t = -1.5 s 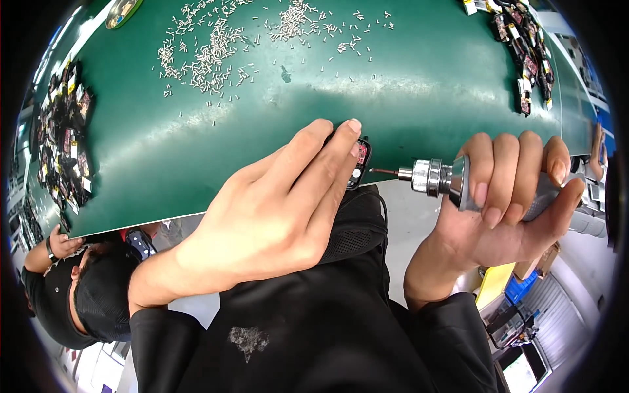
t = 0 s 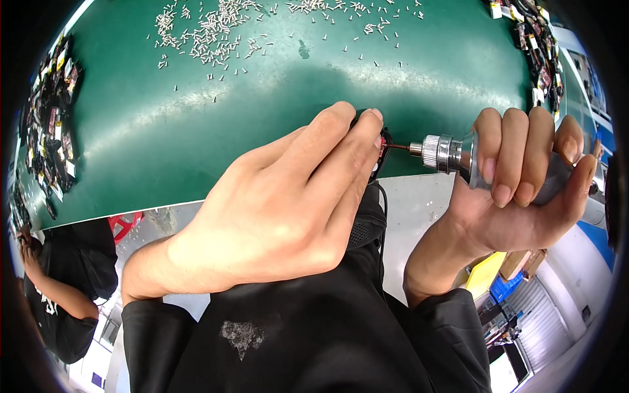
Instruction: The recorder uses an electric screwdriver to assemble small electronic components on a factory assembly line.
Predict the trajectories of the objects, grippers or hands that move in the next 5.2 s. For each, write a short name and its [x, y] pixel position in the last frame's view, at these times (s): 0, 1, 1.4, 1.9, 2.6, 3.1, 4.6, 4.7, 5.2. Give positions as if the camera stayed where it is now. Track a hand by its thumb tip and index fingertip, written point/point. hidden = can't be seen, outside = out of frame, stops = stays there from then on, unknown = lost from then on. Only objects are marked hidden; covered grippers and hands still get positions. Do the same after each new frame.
silver electric screwdriver: [516, 167] [506, 152] [494, 144] [497, 150] [539, 229] [529, 238] [499, 180] [491, 196] [456, 213]
black module with red circuit board: hidden hidden hidden hidden hidden hidden outside [350, 74] [334, 131]
tiny silver screw: hidden hidden hidden hidden [318, 217] [330, 219] [346, 195] [338, 223] [299, 258]
right hand: [595, 169]/[572, 157] [530, 132]/[512, 132] [513, 118]/[495, 119] [519, 125]/[500, 129] [608, 227]/[599, 219] [605, 239]/[595, 234] [510, 152]/[498, 152] [507, 173]/[495, 174] [456, 194]/[445, 195]

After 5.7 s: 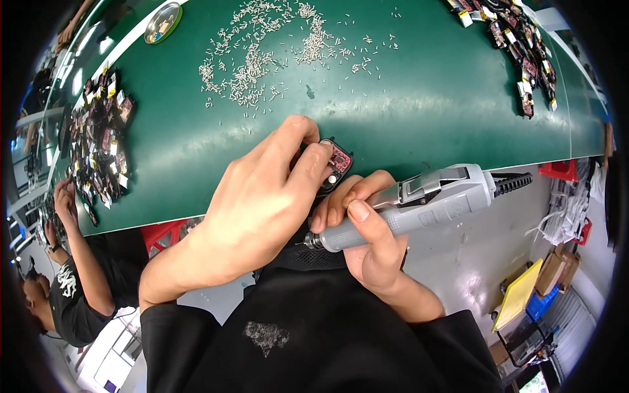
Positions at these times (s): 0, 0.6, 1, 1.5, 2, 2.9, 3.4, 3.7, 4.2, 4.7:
silver electric screwdriver: [403, 211] [406, 209] [411, 209] [432, 206] [472, 151] [494, 150] [462, 143] [461, 144] [460, 144] [477, 164]
black module with red circuit board: [334, 164] [343, 163] [363, 155] [357, 163] [358, 166] [362, 169] hidden hidden hidden hidden
left hand: [309, 181]/[318, 152] [312, 186]/[335, 153] [326, 177]/[352, 144] [323, 189]/[348, 152] [318, 188]/[348, 153] [329, 203]/[345, 168] [94, 149]/[84, 135] [196, 102]/[195, 86] [196, 87]/[192, 83] [278, 166]/[274, 161]
right hand: [353, 208]/[356, 197] [370, 203]/[364, 196] [375, 202]/[371, 193] [420, 203]/[411, 195] [560, 132]/[515, 119] [496, 169]/[486, 139] [470, 113]/[459, 122] [474, 118]/[459, 124] [476, 120]/[463, 126] [517, 128]/[501, 133]

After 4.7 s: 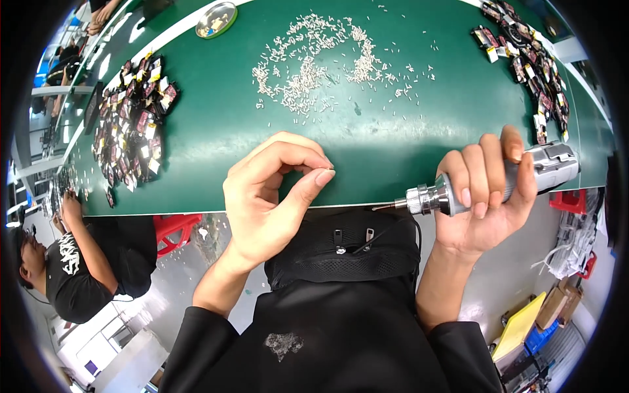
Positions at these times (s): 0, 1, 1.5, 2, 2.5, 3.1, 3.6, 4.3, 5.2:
silver electric screwdriver: [496, 184] [492, 199] [498, 195] [488, 174] [485, 180] [465, 217] [453, 213] [503, 173] [485, 157]
black module with red circuit board: outside outside outside outside outside [402, 168] [407, 171] [401, 177] [400, 176]
tiny silver screw: [332, 168] [373, 216] [387, 210] [372, 191] [372, 206] [354, 242] [377, 213] [407, 173] hidden
left hand: [324, 172]/[323, 167] [373, 210]/[365, 219] [376, 207]/[376, 206] outside outside [366, 181]/[397, 154] [370, 187]/[393, 164] [354, 201]/[390, 169] [363, 197]/[390, 168]
right hand: [530, 154]/[517, 158] [558, 173]/[541, 171] [548, 168]/[532, 166] [500, 149]/[491, 152] [490, 159]/[479, 165] [454, 216]/[449, 212] [424, 203]/[420, 202] [566, 158]/[533, 148] [538, 130]/[494, 134]

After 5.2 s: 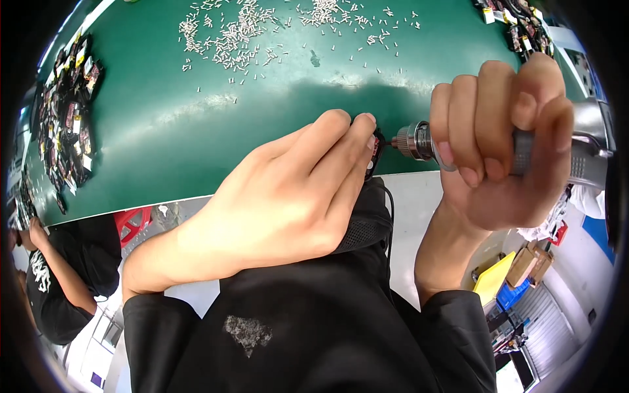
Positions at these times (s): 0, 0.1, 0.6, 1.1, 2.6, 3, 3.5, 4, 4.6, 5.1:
silver electric screwdriver: [511, 149] [527, 146] [536, 164] [482, 152] [517, 212] [512, 205] [515, 208] [511, 194] [478, 151] [478, 145]
black module with red circuit board: [374, 152] [369, 147] [52, 148] hidden hidden hidden hidden hidden hidden hidden
tiny silver screw: hidden hidden hidden hidden [325, 204] [342, 200] [348, 205] [365, 187] [328, 174] [330, 179]
left hand: [324, 174]/[359, 138] [319, 171]/[352, 134] [87, 146]/[63, 120] [165, 65]/[162, 46] [319, 194]/[328, 203] [332, 191]/[330, 195] [338, 190]/[342, 207] [351, 181]/[352, 182] outside unknown
right hand: [584, 136]/[532, 122] [572, 126]/[515, 111] [571, 158]/[551, 153] [502, 129]/[482, 133] [594, 205]/[580, 200] [586, 199]/[573, 193] [587, 200]/[575, 194] [576, 181]/[563, 172] [499, 123]/[484, 125] [490, 127]/[473, 129]

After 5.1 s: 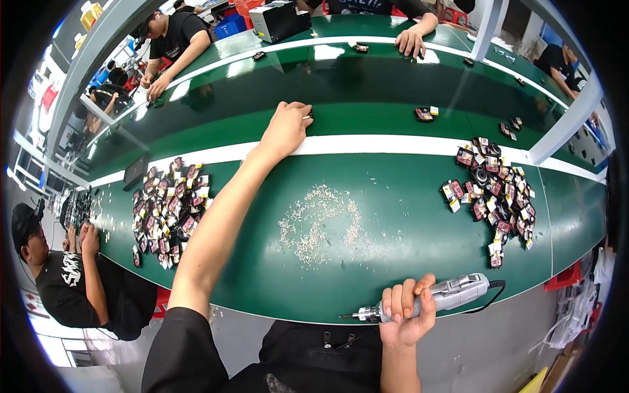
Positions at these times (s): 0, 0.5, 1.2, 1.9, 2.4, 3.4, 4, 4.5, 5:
silver electric screwdriver: [423, 300] [420, 321] [396, 332] [422, 305] [409, 301] [419, 303] [421, 305] stops
black module with red circuit board: [308, 116] [362, 300] [365, 306] [364, 307] [365, 306] hidden hidden hidden hidden
tiny silver screw: [341, 316] [341, 337] [353, 320] [364, 303] hidden hidden hidden hidden hidden
left hand: [308, 121]/[310, 108] [340, 311]/[364, 290] [342, 312]/[359, 298] [333, 316]/[355, 298] [336, 313]/[357, 296] [225, 231]/[226, 218] [273, 250]/[278, 243] [267, 227]/[267, 226] [301, 279]/[300, 275]
right hand: [430, 288]/[420, 291] [428, 309]/[419, 313] [380, 324]/[378, 323] [463, 293]/[436, 295] [429, 289]/[411, 294] [428, 290]/[421, 292] [432, 292]/[422, 296] stops

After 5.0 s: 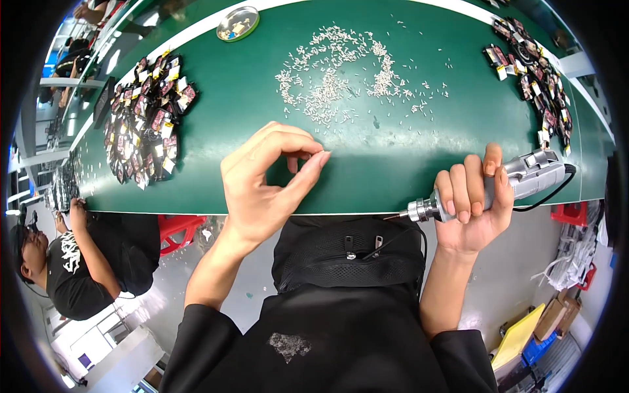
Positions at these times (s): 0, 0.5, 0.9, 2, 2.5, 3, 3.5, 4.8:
silver electric screwdriver: [486, 192] [503, 215] [504, 213] [496, 191] [485, 186] [488, 207] [448, 225] [495, 180]
black module with red circuit board: outside outside outside outside outside [411, 124] [406, 169] [406, 190]
tiny silver screw: [328, 151] [373, 218] [379, 222] [383, 202] [380, 207] [387, 233] [351, 261] hidden
left hand: [316, 151]/[315, 144] [365, 208]/[371, 217] [371, 212]/[376, 221] [302, 56]/[283, 77] outside [363, 135]/[397, 102] [375, 183]/[397, 163] [369, 205]/[396, 178]
right hand: [507, 169]/[494, 173] [559, 192]/[544, 193] [557, 188]/[544, 189] [509, 166]/[498, 170] [493, 167]/[483, 170] [498, 189]/[488, 193] [446, 218]/[440, 220] [544, 156]/[514, 160]

